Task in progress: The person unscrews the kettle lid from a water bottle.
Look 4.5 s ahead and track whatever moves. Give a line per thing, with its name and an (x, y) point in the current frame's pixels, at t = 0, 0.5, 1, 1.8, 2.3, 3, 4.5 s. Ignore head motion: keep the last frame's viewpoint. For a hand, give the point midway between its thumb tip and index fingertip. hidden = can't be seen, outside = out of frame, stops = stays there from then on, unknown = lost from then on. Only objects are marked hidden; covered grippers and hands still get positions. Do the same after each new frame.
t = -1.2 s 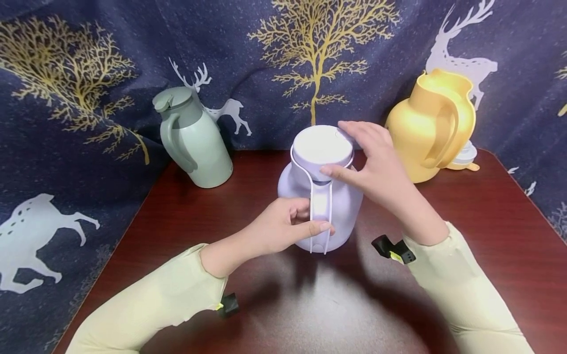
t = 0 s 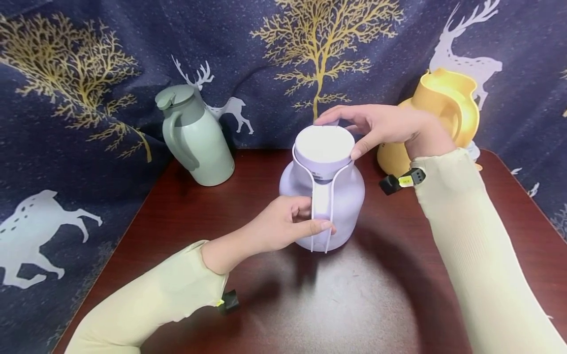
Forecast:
right hand: (329, 141) (332, 114) (330, 146) (332, 144) (330, 141) (329, 113) (326, 142)

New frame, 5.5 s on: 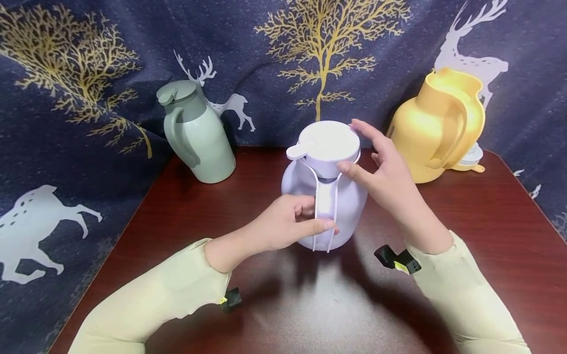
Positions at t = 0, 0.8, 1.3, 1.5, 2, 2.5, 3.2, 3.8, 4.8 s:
lavender screw lid with lever: (329, 145) (329, 145) (328, 145) (328, 145) (328, 143) (329, 146) (330, 145) (330, 139) (345, 115)
right hand: (342, 140) (336, 140) (335, 139) (336, 136) (343, 138) (337, 150) (331, 141) (335, 130) (350, 103)

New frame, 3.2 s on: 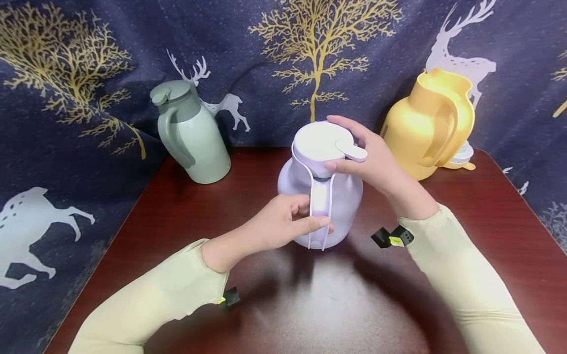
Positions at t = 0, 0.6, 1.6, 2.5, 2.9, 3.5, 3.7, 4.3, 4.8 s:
lavender screw lid with lever: (324, 145) (325, 138) (339, 114) (380, 124) (395, 142) (403, 167) (405, 175) (403, 201) (403, 214)
right hand: (326, 140) (329, 129) (343, 103) (388, 112) (402, 132) (411, 161) (410, 170) (409, 199) (408, 210)

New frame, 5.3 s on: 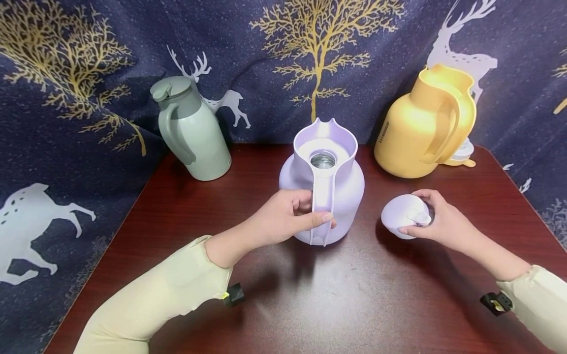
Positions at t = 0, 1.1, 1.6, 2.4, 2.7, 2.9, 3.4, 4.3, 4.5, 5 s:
lavender thermos jug: (322, 188) (322, 189) (322, 189) (324, 189) (322, 186) (321, 181) (316, 169) (299, 147) (298, 145) (297, 139)
lavender screw lid with lever: (406, 215) (396, 217) (391, 221) (399, 219) (398, 217) (395, 214) (384, 206) (365, 185) (361, 182) (353, 170)
left hand: (330, 217) (331, 217) (331, 217) (331, 221) (332, 216) (330, 209) (324, 192) (307, 160) (305, 156) (304, 147)
right hand: (409, 213) (387, 220) (384, 222) (405, 220) (403, 219) (400, 215) (389, 206) (369, 184) (366, 179) (357, 168)

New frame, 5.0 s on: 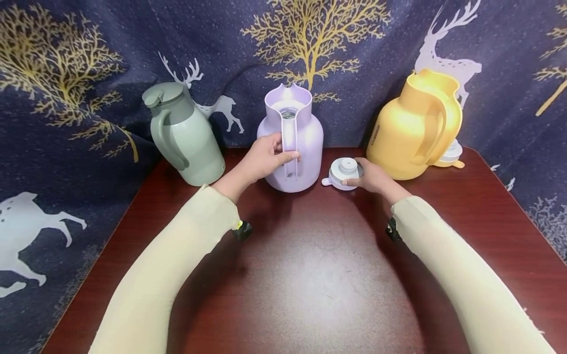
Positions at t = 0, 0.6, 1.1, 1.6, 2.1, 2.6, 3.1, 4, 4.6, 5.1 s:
lavender thermos jug: (290, 143) (295, 138) (294, 136) stops
lavender screw lid with lever: (346, 173) (341, 164) (340, 160) stops
left hand: (296, 150) (299, 143) (299, 141) (301, 139) (301, 139) (301, 140) (277, 169) (157, 140) (111, 104) (134, 108)
right hand: (350, 171) (347, 162) (344, 157) (344, 154) (344, 153) (346, 154) (349, 168) (276, 153) (212, 91) (204, 93)

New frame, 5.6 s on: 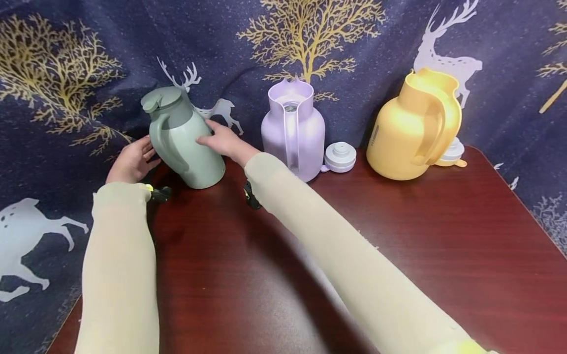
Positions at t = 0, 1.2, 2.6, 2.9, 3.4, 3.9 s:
green lidded thermos jug: (185, 140) (184, 139) (202, 163) (210, 168) (226, 177) (245, 185)
right hand: (200, 127) (193, 135) (220, 159) (228, 165) (248, 177) (268, 188)

